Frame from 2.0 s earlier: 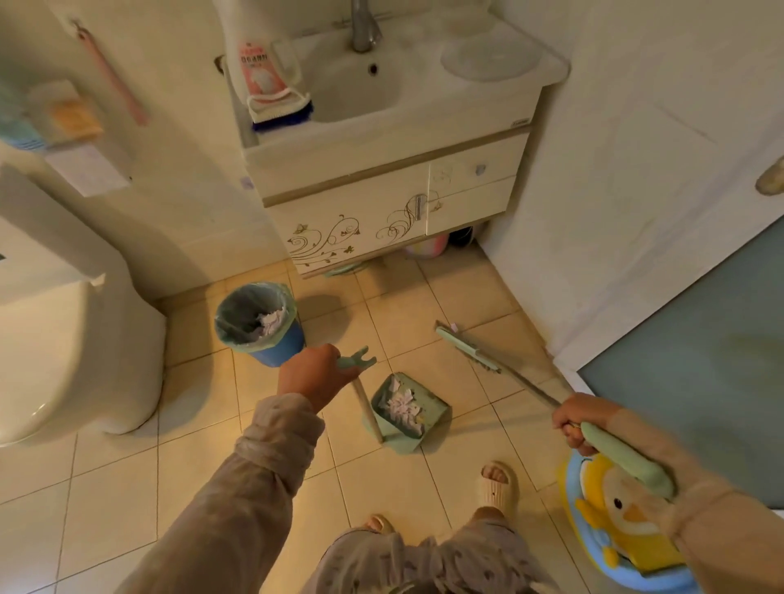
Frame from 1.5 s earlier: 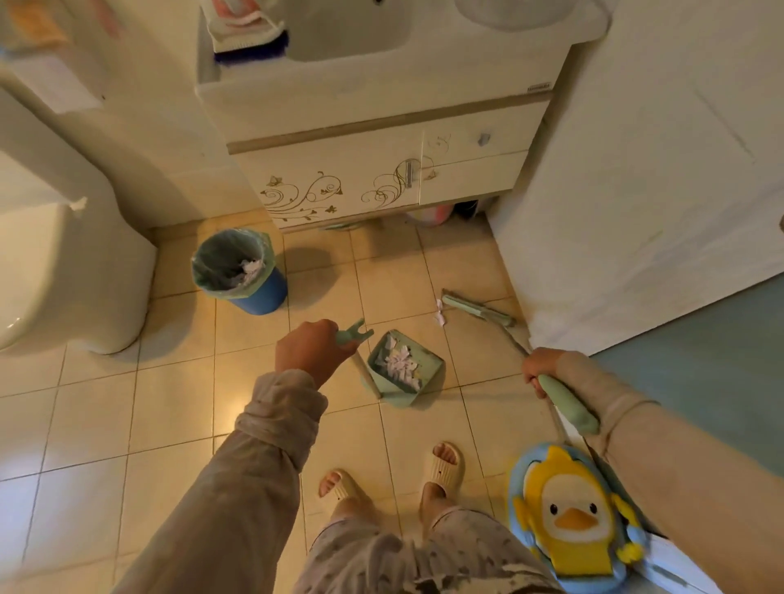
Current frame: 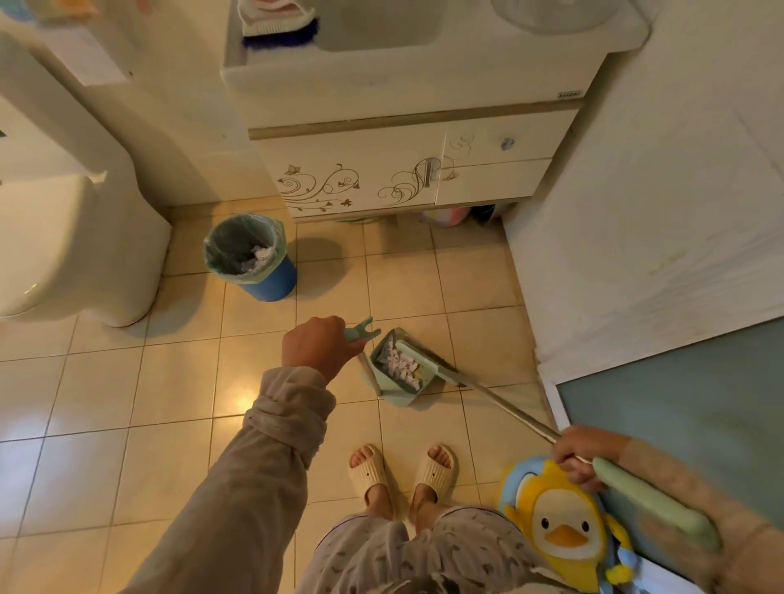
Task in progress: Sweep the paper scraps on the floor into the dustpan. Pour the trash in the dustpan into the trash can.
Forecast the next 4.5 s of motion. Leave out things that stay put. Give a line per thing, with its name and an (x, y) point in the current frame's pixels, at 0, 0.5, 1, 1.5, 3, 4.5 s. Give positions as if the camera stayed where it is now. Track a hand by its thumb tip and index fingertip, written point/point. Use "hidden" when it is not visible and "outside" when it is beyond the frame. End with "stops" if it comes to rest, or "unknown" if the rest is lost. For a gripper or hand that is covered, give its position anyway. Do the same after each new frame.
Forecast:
green broom with metal handle: (502, 404) (488, 351) (372, 403) (309, 403) (276, 373) (277, 374)
green long-handled dustpan: (402, 370) (344, 400) (256, 434) (198, 416) (80, 253) (130, 256)
pile of white paper scraps: (399, 365) (345, 391) (270, 421) (223, 398) (150, 253) (180, 277)
left hand: (363, 332)/(337, 336) (272, 386)/(249, 401) (213, 467)/(202, 498) (121, 466)/(122, 488) (121, 386)/(107, 384) (94, 409)/(87, 394)
right hand: (556, 465)/(578, 464) (530, 380)/(547, 378) (390, 443)/(392, 445) (329, 434)/(323, 443) (316, 397)/(319, 407) (316, 400)/(317, 405)

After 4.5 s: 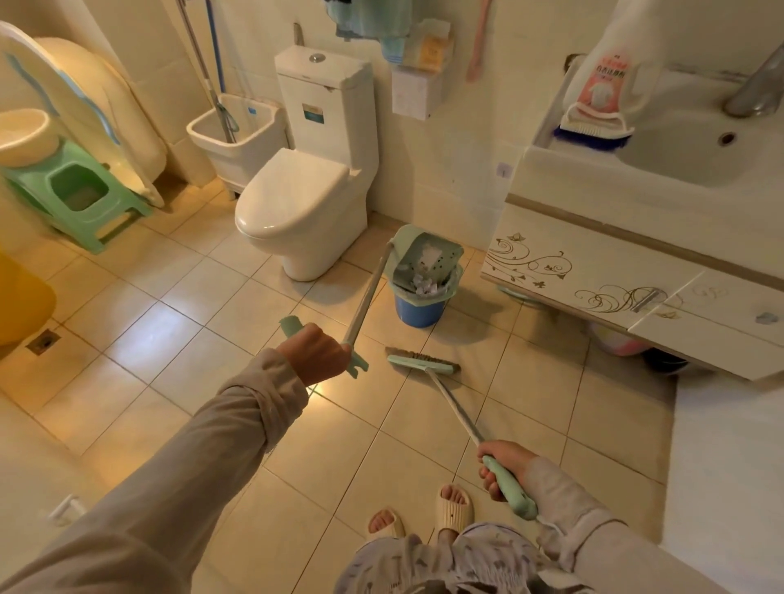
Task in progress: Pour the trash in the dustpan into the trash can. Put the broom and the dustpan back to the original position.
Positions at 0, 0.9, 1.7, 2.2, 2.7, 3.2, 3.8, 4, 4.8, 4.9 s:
green broom with metal handle: (458, 412) (462, 411) (455, 407) (452, 405) (448, 400) (449, 404) (444, 399) (441, 397) (429, 363) (422, 360)
green long-handled dustpan: (423, 260) (426, 260) (420, 260) (413, 256) (411, 255) (409, 253) (334, 314) (321, 386) (325, 441) (320, 444)
left hand: (335, 354)/(334, 340) (350, 356)/(348, 341) (349, 393)/(363, 377) (346, 371)/(360, 357) (334, 381)/(347, 368) (340, 366)/(335, 353) (293, 358)/(279, 379) (280, 394)/(266, 415) (265, 468)/(253, 494) (252, 478)/(239, 506)
right hand: (477, 458)/(486, 466) (481, 461)/(491, 465) (467, 450)/(473, 458) (467, 446)/(472, 454) (467, 445)/(471, 451) (465, 448)/(470, 455) (460, 444)/(466, 446) (454, 430)/(458, 434) (435, 380)/(442, 376) (427, 380)/(433, 371)

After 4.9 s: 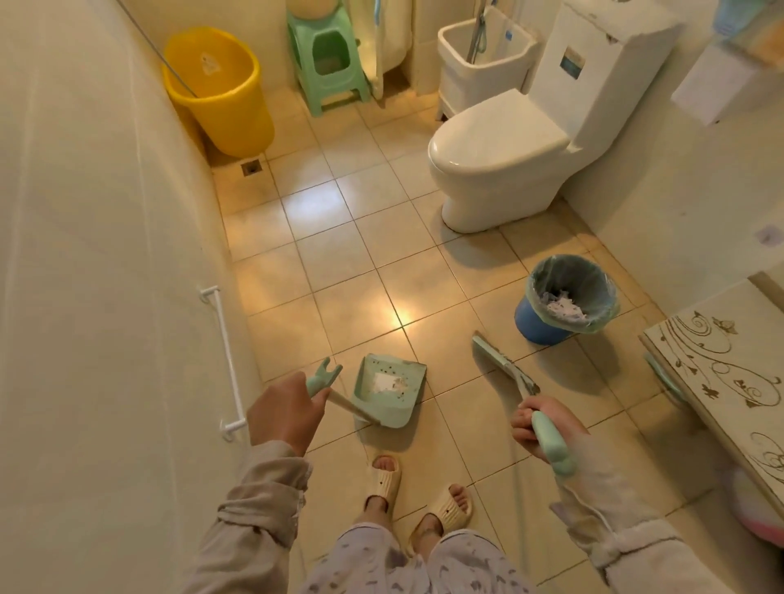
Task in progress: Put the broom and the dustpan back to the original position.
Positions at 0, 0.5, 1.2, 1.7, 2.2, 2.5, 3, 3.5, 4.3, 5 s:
green broom with metal handle: (524, 387) (440, 322) (386, 230) (349, 107) (333, 68) (338, 43) outside outside outside outside
green long-handled dustpan: (388, 391) (316, 341) (268, 212) (254, 138) (256, 54) (276, 18) outside outside outside outside
left hand: (326, 377)/(307, 390) (245, 350)/(231, 371) (213, 223)/(196, 238) (205, 152)/(193, 164) (218, 59)/(206, 69) (237, 23)/(227, 31) outside outside outside outside
right hand: (515, 408)/(529, 406) (444, 339)/(451, 330) (390, 248)/(394, 234) (356, 124)/(356, 110) (340, 83)/(339, 66) (339, 59)/(343, 42) outside outside outside outside

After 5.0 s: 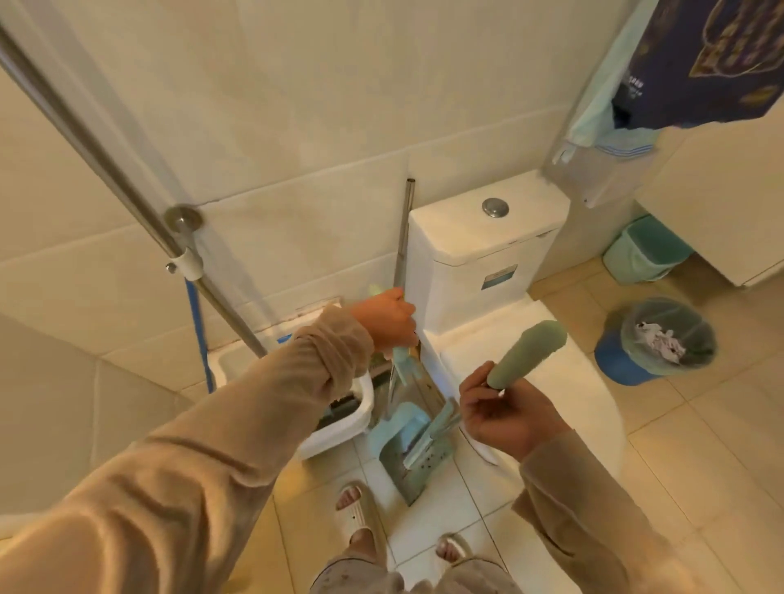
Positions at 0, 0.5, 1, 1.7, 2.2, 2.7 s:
green broom with metal handle: (456, 416) (418, 333) (437, 333) (416, 306) (403, 275) (410, 265)
green long-handled dustpan: (410, 451) (394, 393) (420, 374) (406, 344) (393, 327) (386, 326)
left hand: (392, 340)/(400, 335) (381, 279)/(394, 283) (378, 286)/(381, 291) (366, 255)/(357, 260) (362, 231)/(363, 231) (362, 240)/(372, 233)
right hand: (478, 368)/(493, 371) (452, 277)/(457, 282) (444, 279)/(427, 286) (411, 266)/(421, 258) (402, 225)/(395, 219) (416, 199)/(405, 216)

